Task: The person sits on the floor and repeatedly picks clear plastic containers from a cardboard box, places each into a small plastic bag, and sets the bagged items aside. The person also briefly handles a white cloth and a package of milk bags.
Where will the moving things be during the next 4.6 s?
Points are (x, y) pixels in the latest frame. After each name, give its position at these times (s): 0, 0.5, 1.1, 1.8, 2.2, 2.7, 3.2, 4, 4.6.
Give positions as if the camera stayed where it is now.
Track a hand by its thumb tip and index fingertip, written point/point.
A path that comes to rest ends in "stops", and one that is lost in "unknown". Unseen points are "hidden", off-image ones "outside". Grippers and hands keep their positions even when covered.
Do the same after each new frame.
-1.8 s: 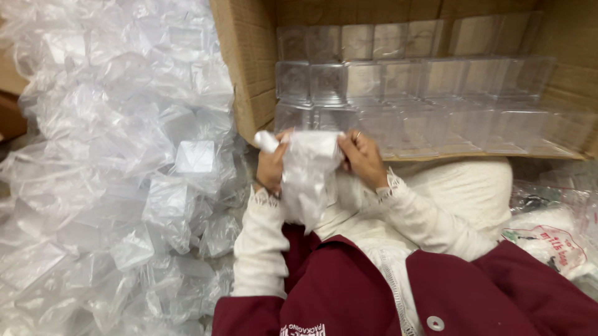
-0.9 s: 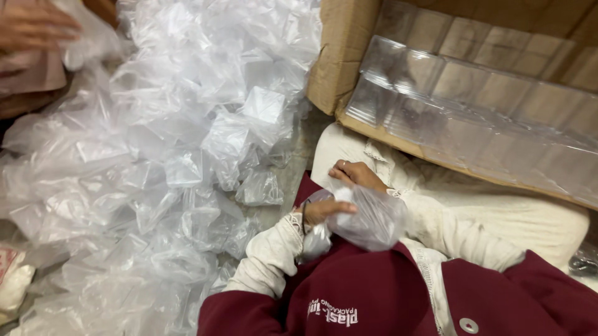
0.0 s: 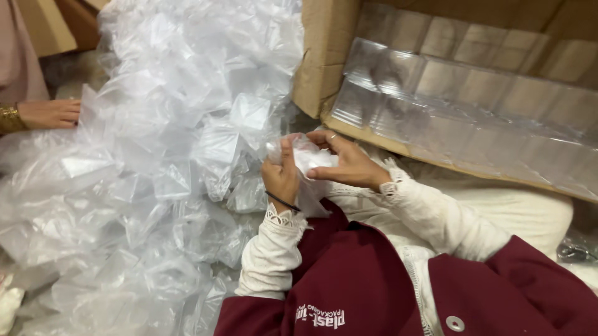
small white cloth: (274, 149) (232, 165) (179, 184) (219, 171) (274, 149) (337, 159) (352, 181) (315, 143) (295, 143)
small clear plastic bag: (311, 168) (310, 201) (233, 204) (261, 174) (315, 163) (373, 188) (382, 219) (355, 185) (248, 136)
small clear plastic bag: hidden hidden (276, 174) (250, 126) hidden hidden hidden hidden hidden
left hand: (284, 141)/(295, 135) (315, 166)/(329, 173) (193, 173)/(218, 165) (242, 153)/(244, 157) (308, 143)/(297, 147) (373, 164)/(366, 163) (371, 191)/(373, 194) (339, 148)/(340, 146) (229, 134)/(239, 133)
right hand: (314, 173)/(312, 138) (314, 190)/(297, 148) (274, 174)/(274, 153) (249, 120)/(255, 105) (327, 143)/(323, 137) (392, 157)/(389, 162) (415, 172)/(411, 179) (393, 161)/(392, 167) (316, 163)/(316, 155)

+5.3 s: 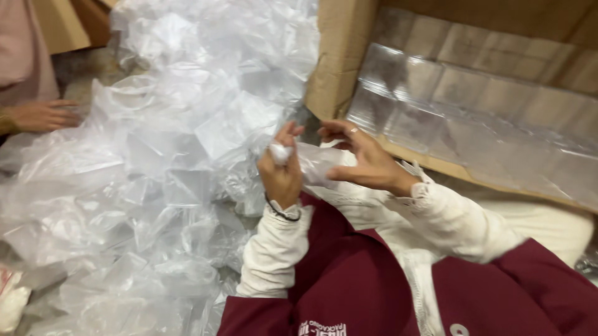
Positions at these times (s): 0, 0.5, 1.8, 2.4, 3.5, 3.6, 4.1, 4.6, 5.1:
small white cloth: (279, 152) (339, 165) (431, 195) (399, 176) (396, 128) (397, 136) hidden hidden hidden
small clear plastic bag: (316, 164) (375, 189) (447, 231) (415, 238) (421, 167) (428, 177) (439, 248) (431, 222) hidden
left hand: (288, 137)/(285, 123) (370, 168)/(365, 162) (454, 199)/(432, 208) (400, 198)/(405, 194) (417, 150)/(419, 150) (418, 158)/(420, 156) (430, 253)/(443, 248) (414, 223)/(410, 250) (320, 102)/(342, 115)
right hand: (331, 163)/(329, 136) (391, 162)/(385, 163) (476, 209)/(467, 212) (473, 246)/(471, 240) (489, 172)/(483, 180) (486, 180)/(481, 190) (496, 256)/(497, 256) (468, 242)/(471, 243) (473, 237)/(475, 240)

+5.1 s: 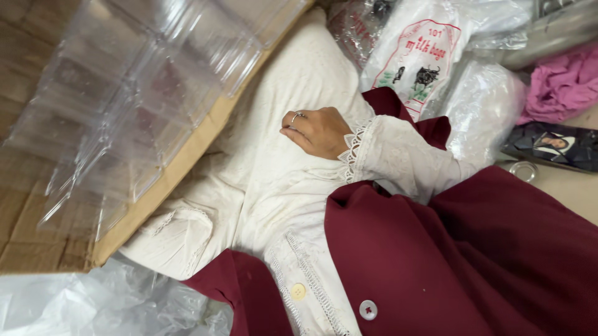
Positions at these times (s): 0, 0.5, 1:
small white cloth: hidden (124, 227) (209, 149)
small clear plastic bag: hidden (195, 210) (269, 143)
left hand: (13, 329)/(46, 298) (105, 216)/(126, 190) (241, 127)/(236, 132)
right hand: (284, 134)/(289, 130) (242, 169)/(230, 139) (270, 115)/(263, 111)

